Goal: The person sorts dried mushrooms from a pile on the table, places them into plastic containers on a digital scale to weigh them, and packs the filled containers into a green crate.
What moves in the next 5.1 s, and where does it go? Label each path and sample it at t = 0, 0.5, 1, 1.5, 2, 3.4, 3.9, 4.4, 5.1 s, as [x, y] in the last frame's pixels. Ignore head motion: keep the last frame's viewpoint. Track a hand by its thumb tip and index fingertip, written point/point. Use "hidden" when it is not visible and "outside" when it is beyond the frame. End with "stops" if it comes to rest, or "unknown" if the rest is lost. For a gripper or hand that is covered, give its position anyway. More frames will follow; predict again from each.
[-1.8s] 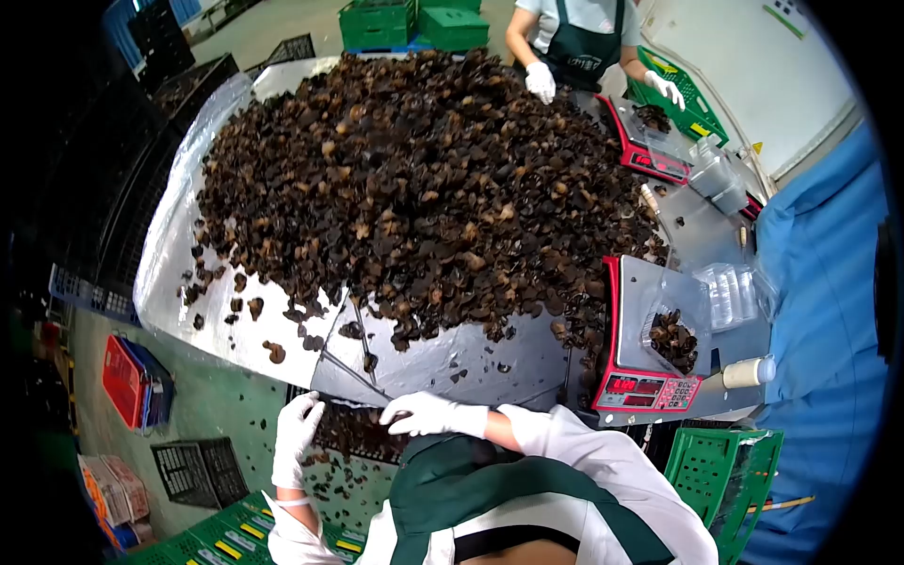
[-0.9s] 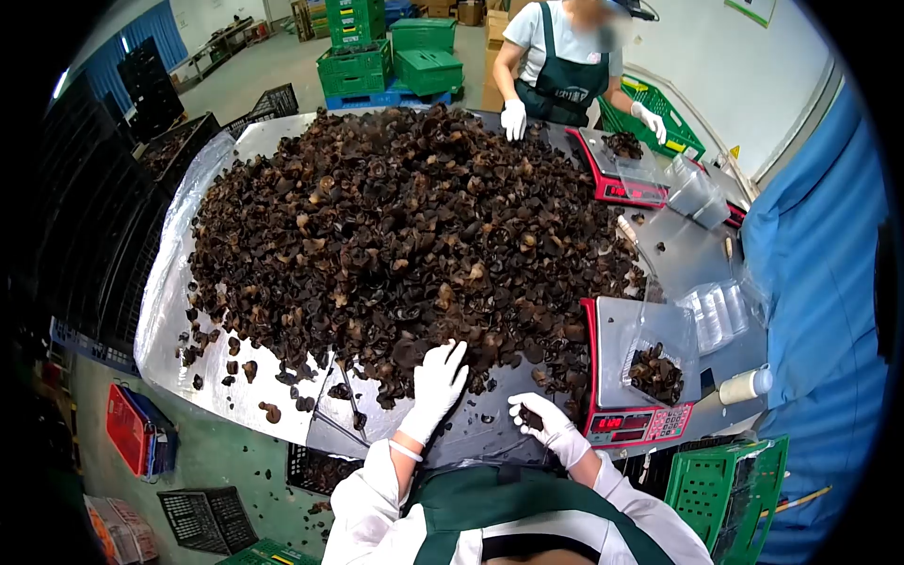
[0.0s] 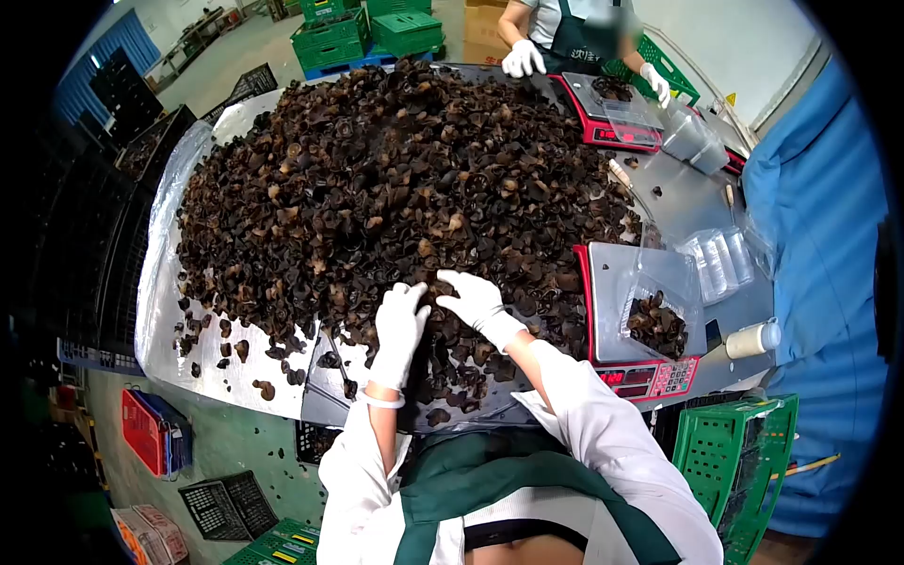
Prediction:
handful of dark mushrooms: hidden hidden hidden [451, 383] [459, 384] [449, 383] [471, 395] [664, 307] [660, 319]
left hand: [428, 309]/[422, 292] [404, 332]/[403, 322] [294, 432]/[285, 425] [423, 369]/[428, 357] [438, 371]/[437, 363] [420, 360]/[420, 344] [445, 392]/[460, 373] [393, 378]/[401, 369] [415, 390]/[421, 384]
right hand: [439, 299]/[440, 274] [505, 329]/[500, 325] [509, 347]/[503, 355] [470, 374]/[472, 367] [475, 356]/[457, 357] [455, 359]/[434, 352] [464, 370]/[452, 365] [660, 308]/[664, 290] [674, 336]/[676, 322]

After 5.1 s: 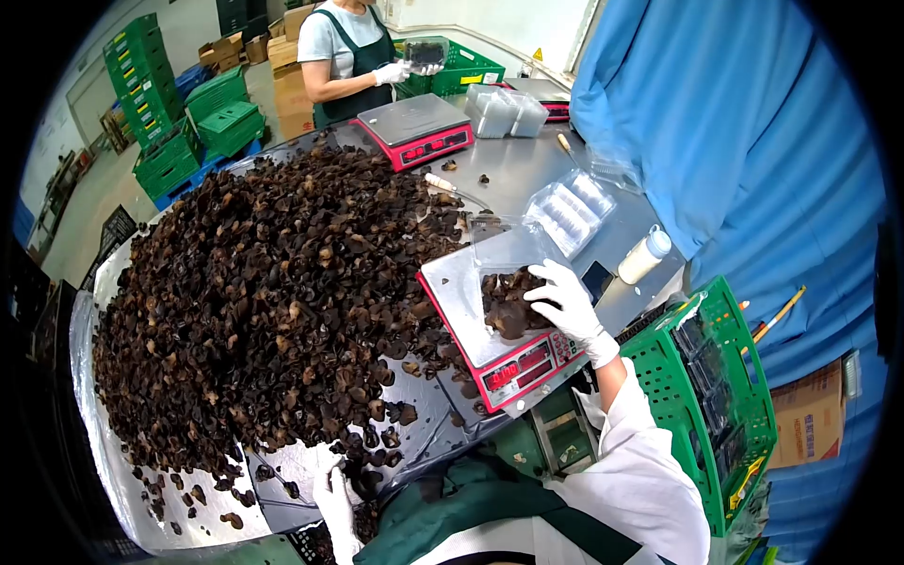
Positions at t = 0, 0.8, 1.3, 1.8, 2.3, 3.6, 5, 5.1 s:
left hand: [335, 468]/[338, 460] [297, 495]/[301, 485] [291, 492]/[292, 480] [409, 405]/[407, 396] [460, 393]/[453, 383] [492, 293]/[487, 283] [469, 323]/[471, 318] [479, 326]/[478, 324]
right hand: [537, 308]/[531, 295] [472, 348]/[474, 338] [495, 345]/[503, 324] [536, 280]/[540, 262] [536, 309]/[531, 282] [571, 271]/[569, 254] [569, 297]/[574, 279] [569, 316]/[571, 305]

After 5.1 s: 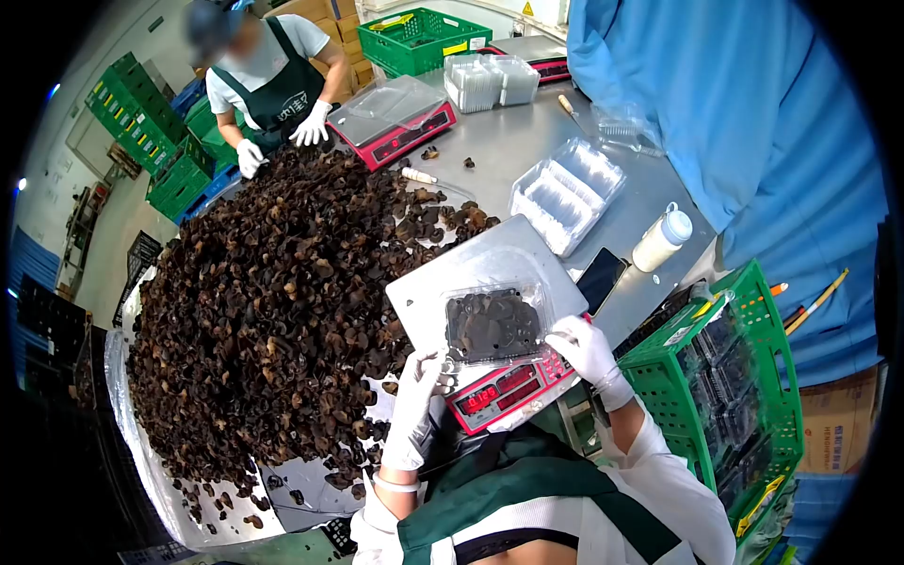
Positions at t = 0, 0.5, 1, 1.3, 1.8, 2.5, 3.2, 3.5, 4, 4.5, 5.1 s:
clear plastic clamshell container: [493, 325] [488, 354] [503, 408] [765, 353] [766, 416] hidden hidden hidden hidden hidden hidden
clear plastic clamshell container: hidden hidden hidden hidden hidden [554, 202] [497, 305] stops
handful of dark mushrooms: [493, 326] [488, 359] [509, 406] [771, 357] hidden hidden hidden hidden hidden hidden hidden
left hand: [436, 360]/[441, 352] [436, 382]/[433, 377] [449, 366]/[448, 346] [515, 354]/[508, 332] [505, 353]/[507, 344] [421, 471]/[415, 463] [340, 486]/[329, 481] [348, 464]/[341, 456] [306, 507]/[299, 499] [307, 490]/[294, 481] [336, 497]/[327, 486]
right hand: [549, 338]/[556, 322] [540, 361]/[536, 337] [562, 396]/[561, 349] [767, 378]/[804, 344] [763, 399]/[771, 400] [552, 227]/[561, 227] [532, 368]/[529, 350] [409, 433]/[407, 422] [367, 437]/[365, 427] [336, 449]/[307, 424] [372, 469]/[357, 455]

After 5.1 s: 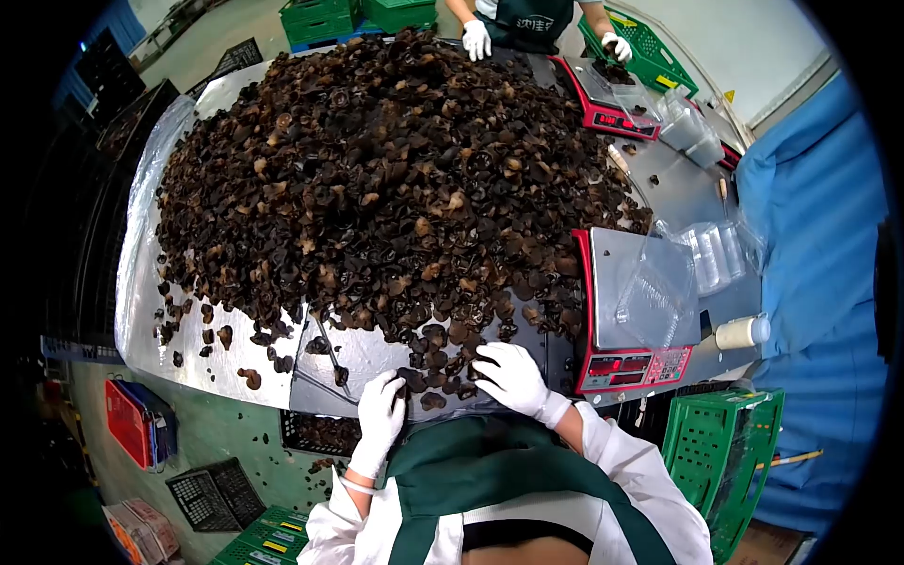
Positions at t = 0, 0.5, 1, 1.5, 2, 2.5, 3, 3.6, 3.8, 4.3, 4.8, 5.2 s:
small handful of dark mushrooms: hidden hidden hidden hidden [456, 374] [438, 362] [463, 325] [622, 284] [638, 299] stops
handful of brown mushrooms: hidden hidden hidden hidden hidden [504, 344] [546, 331] [692, 304] [692, 305] [679, 305] [687, 310] [664, 330]
left hand: [401, 398]/[401, 381] [437, 414]/[423, 378] [432, 413]/[422, 384] [442, 415]/[428, 377] [461, 402]/[459, 364] [441, 363]/[445, 353] [445, 301]/[477, 295] [660, 267]/[658, 263] [682, 295]/[684, 272] [700, 306]/[705, 286] [649, 321]/[647, 315] [350, 433]/[347, 426]
right hand: [482, 385]/[475, 363] [448, 371]/[452, 365] [400, 431]/[390, 413] [510, 370]/[511, 341] [466, 396]/[460, 350] [503, 327]/[492, 323] [568, 308]/[537, 296] [711, 293]/[693, 276] [708, 293]/[690, 278] [689, 293]/[672, 286] [683, 310]/[684, 295] [672, 326]/[675, 317]

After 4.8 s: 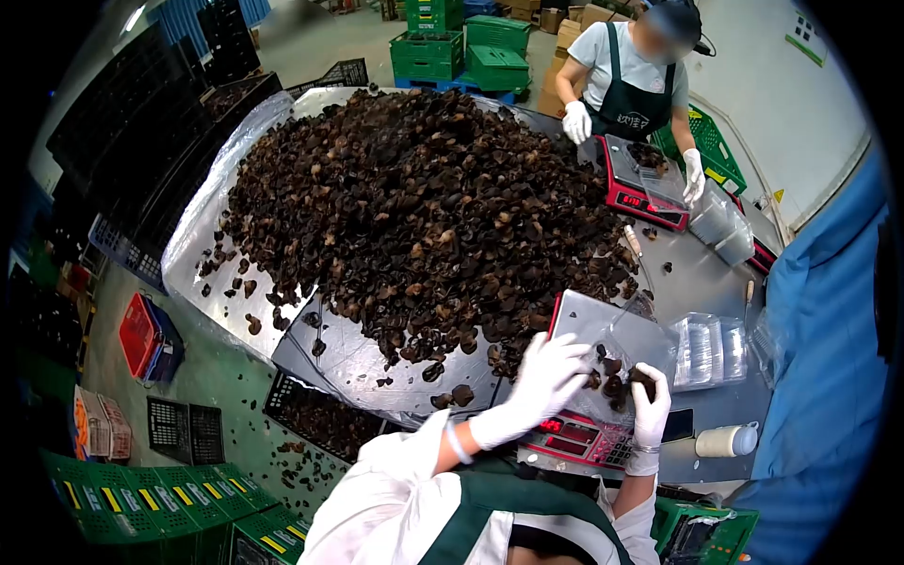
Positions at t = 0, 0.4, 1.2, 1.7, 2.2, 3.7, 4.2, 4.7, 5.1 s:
handful of brown mushrooms: [638, 386] [612, 403] stops
left hand: [581, 379]/[581, 372] [305, 393]/[305, 387] [414, 377]/[408, 376] [372, 362]/[388, 376] [291, 397]/[287, 398] [398, 391]/[400, 370] [415, 393]/[417, 351] [399, 384]/[404, 364] [387, 366]/[399, 351]
right hand: [634, 384]/[640, 369] [622, 400]/[627, 391] [457, 358]/[458, 349] [431, 312]/[433, 310] [422, 329]/[424, 316] [448, 365]/[462, 338] [484, 356]/[485, 345] [464, 370]/[468, 353] [455, 358]/[461, 347]

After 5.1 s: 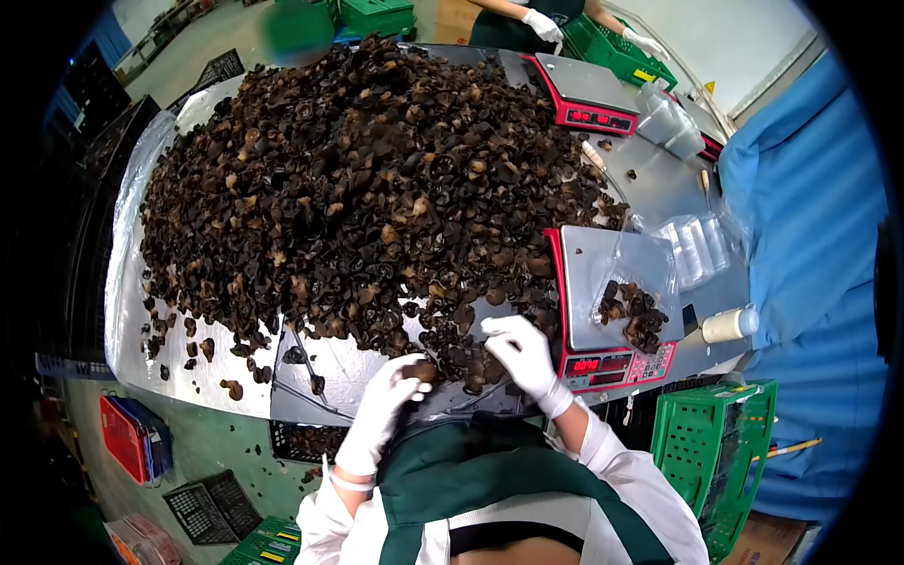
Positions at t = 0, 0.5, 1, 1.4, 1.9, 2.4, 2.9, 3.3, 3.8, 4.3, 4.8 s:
small handful of dark mushrooms: hidden hidden hidden hidden hidden hidden hidden hidden [412, 385] [426, 370] [408, 354]
handful of brown mushrooms: hidden hidden hidden hidden hidden hidden hidden hidden hidden [457, 357] [480, 334]
left hand: [418, 382]/[418, 357] [306, 433]/[292, 419] [323, 432]/[335, 433] [392, 403]/[378, 382] [462, 384]/[454, 349] [427, 388]/[414, 357] [445, 364]/[441, 348] [419, 367]/[411, 361] [387, 411]/[361, 382] [432, 383]/[434, 357] [391, 337]/[404, 333]
right hand: [487, 343]/[488, 328] [465, 381]/[470, 375] [495, 344]/[495, 322] [497, 350]/[489, 341] [474, 358]/[471, 354] [449, 368]/[447, 333] [514, 337]/[511, 324] [484, 378]/[496, 331] [450, 387]/[438, 326] [445, 389]/[437, 353] [492, 321]/[476, 312]

